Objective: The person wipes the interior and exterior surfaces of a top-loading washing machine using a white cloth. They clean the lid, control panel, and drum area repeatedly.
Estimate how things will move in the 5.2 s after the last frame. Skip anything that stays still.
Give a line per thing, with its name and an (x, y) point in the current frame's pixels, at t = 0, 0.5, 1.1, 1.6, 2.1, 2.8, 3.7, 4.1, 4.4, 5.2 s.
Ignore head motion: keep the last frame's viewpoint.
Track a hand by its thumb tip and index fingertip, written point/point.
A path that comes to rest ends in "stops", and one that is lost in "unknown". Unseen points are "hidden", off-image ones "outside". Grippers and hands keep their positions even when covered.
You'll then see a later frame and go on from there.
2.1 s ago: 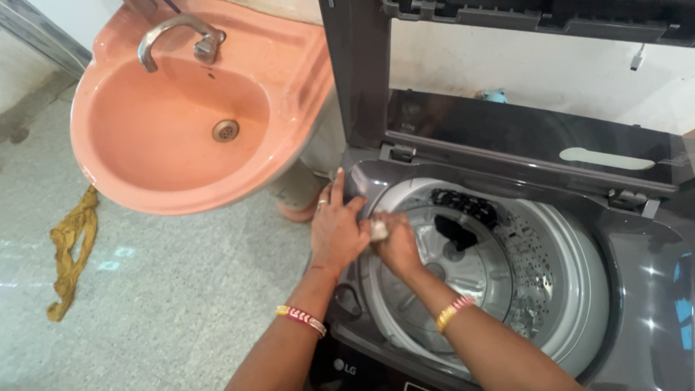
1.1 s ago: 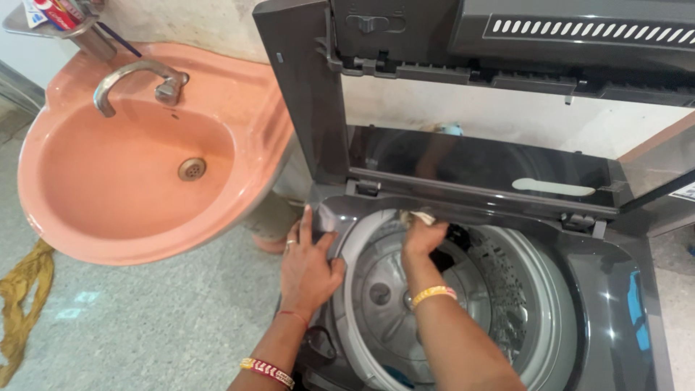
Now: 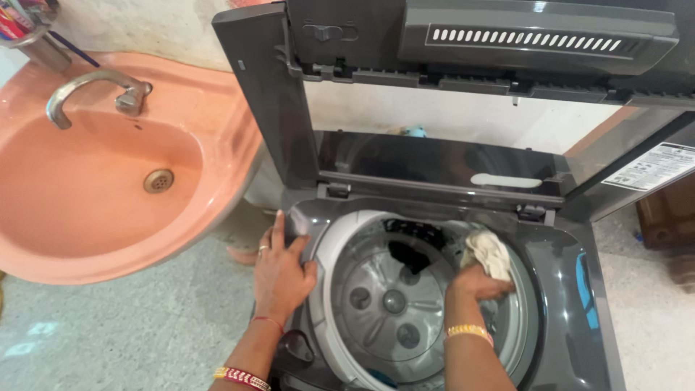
white cloth: (486, 255) (396, 222) (344, 233) (331, 280) (325, 307) (327, 323) (349, 365) (358, 381) outside outside
left hand: (309, 263)/(307, 237) (310, 266)/(307, 239) (310, 265)/(307, 239) (310, 263)/(307, 238) (310, 265)/(307, 240) (309, 263)/(307, 239) (344, 298)/(354, 276) (331, 363)/(332, 342) (328, 356)/(334, 344) (331, 351)/(335, 351)
right hand: (484, 253)/(499, 269) (392, 216)/(402, 207) (341, 239)/(352, 223) (328, 302)/(327, 288) (327, 312)/(318, 292) (325, 327)/(317, 307) (349, 370)/(330, 356) (373, 387)/(348, 381) (401, 390)/(370, 384) outside

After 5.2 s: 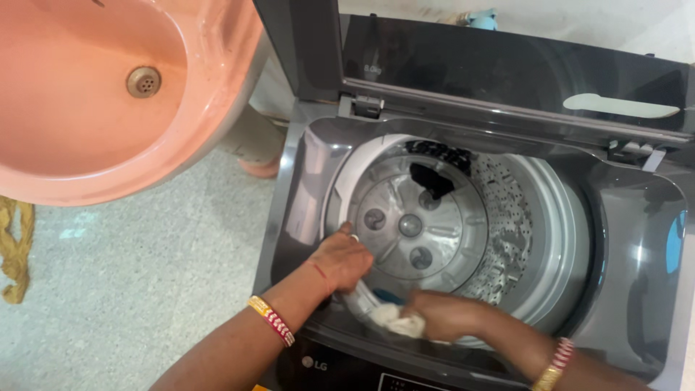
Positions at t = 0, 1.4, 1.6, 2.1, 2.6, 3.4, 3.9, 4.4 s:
white cloth: (397, 320) (545, 289) (485, 335) (549, 259) (478, 337) (522, 286) (541, 281) (544, 241)
left hand: (348, 277)/(352, 276) (345, 289)/(356, 280) (345, 290)/(353, 281) (345, 291)/(355, 282) (344, 294)/(354, 282) (346, 291)/(356, 278) (349, 289)/(352, 274) (336, 291)/(350, 280)
right hand: (420, 333)/(404, 325) (553, 279)/(540, 263) (504, 334)/(489, 321) (570, 259)/(549, 242) (496, 339)/(486, 329) (518, 285)/(519, 276) (473, 267)/(549, 299) (503, 233)/(563, 247)

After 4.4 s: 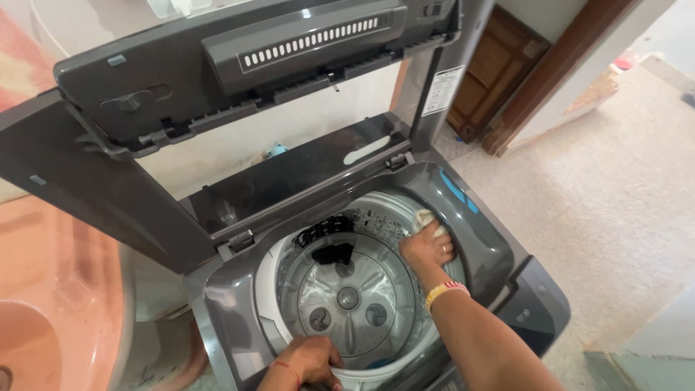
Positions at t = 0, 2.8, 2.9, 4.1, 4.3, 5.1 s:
white cloth: (429, 225) (376, 203) (388, 208) (404, 206) (409, 209) (446, 269)
left hand: (335, 390)/(340, 370) (345, 365)/(343, 349) (347, 362)/(347, 342) (405, 219)/(390, 191) (414, 221)/(401, 199) (435, 302)/(460, 284)
right hand: (406, 240)/(440, 219) (374, 215)/(387, 193) (385, 223)/(406, 197) (475, 223)/(480, 197) (479, 219)/(480, 193) (494, 233)/(510, 209)

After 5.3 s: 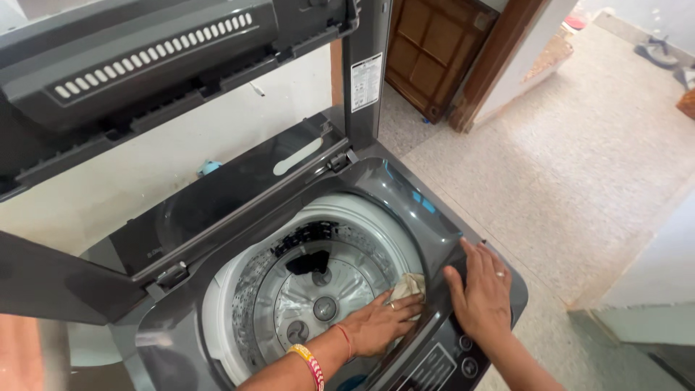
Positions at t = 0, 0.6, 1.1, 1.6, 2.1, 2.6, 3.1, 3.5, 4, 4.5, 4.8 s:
white cloth: (407, 291) (407, 321) (414, 313) (411, 317) outside outside (330, 387) (318, 386) (255, 347) (262, 358) (268, 370)
left hand: (389, 339)/(415, 326) (366, 368)/(380, 369) (407, 319)/(416, 296) (413, 330)/(420, 310) outside/(379, 383) outside outside/(298, 369) (254, 384)/(241, 355) (242, 387)/(233, 347) stops
right hand: (446, 268)/(465, 238) (455, 267)/(471, 243) (453, 266)/(468, 244) (452, 266)/(467, 246) (454, 265)/(463, 250) (454, 260)/(460, 256) (336, 366)/(306, 353) outside (243, 343)/(228, 327) (246, 352)/(231, 339) (257, 368)/(242, 356)

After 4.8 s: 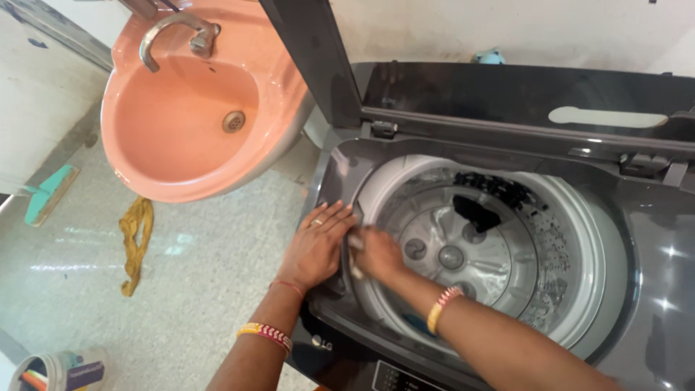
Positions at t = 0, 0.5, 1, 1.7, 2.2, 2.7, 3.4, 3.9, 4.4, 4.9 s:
white cloth: (356, 252) (354, 267) (360, 288) (362, 278) (369, 205) (377, 198) (377, 189) (398, 171) (476, 175) (530, 182)
right hand: (352, 243)/(351, 226) (352, 269)/(347, 245) (358, 290)/(349, 274) (351, 257)/(357, 236) (378, 193)/(386, 179) (374, 199)/(392, 174) (371, 203)/(372, 185) (413, 183)/(418, 163) (471, 178)/(476, 161) (514, 194)/(533, 169)

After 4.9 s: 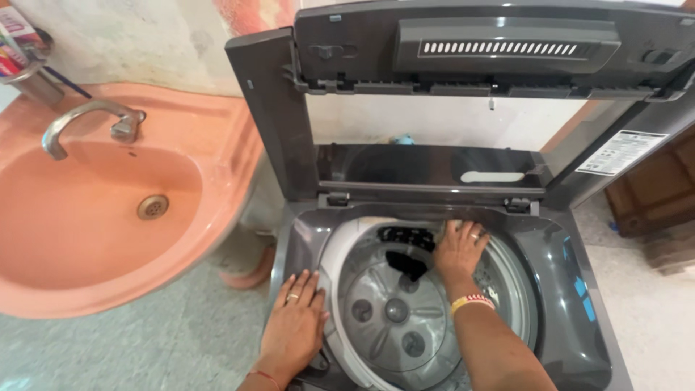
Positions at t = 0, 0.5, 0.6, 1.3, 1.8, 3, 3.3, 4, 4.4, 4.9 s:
white cloth: (454, 226) (482, 252) (484, 259) (391, 276) (389, 291) (510, 306) (546, 325) (478, 318) (429, 342) (474, 337)
left hand: (325, 314)/(321, 291) (321, 318)/(315, 288) (321, 319)/(315, 286) (362, 271)/(384, 267) (368, 264)/(387, 265) (465, 293)/(473, 299) (464, 304)/(515, 323) (430, 276)/(442, 259) (411, 272)/(436, 253) (382, 245)/(390, 252)
right hand: (446, 237)/(454, 216) (469, 282)/(492, 261) (462, 278)/(494, 268) (405, 309)/(406, 300) (435, 313)/(458, 300) (551, 285)/(534, 271) (609, 300)/(570, 273) (552, 334)/(521, 309) (453, 341)/(420, 327) outside/(599, 353)

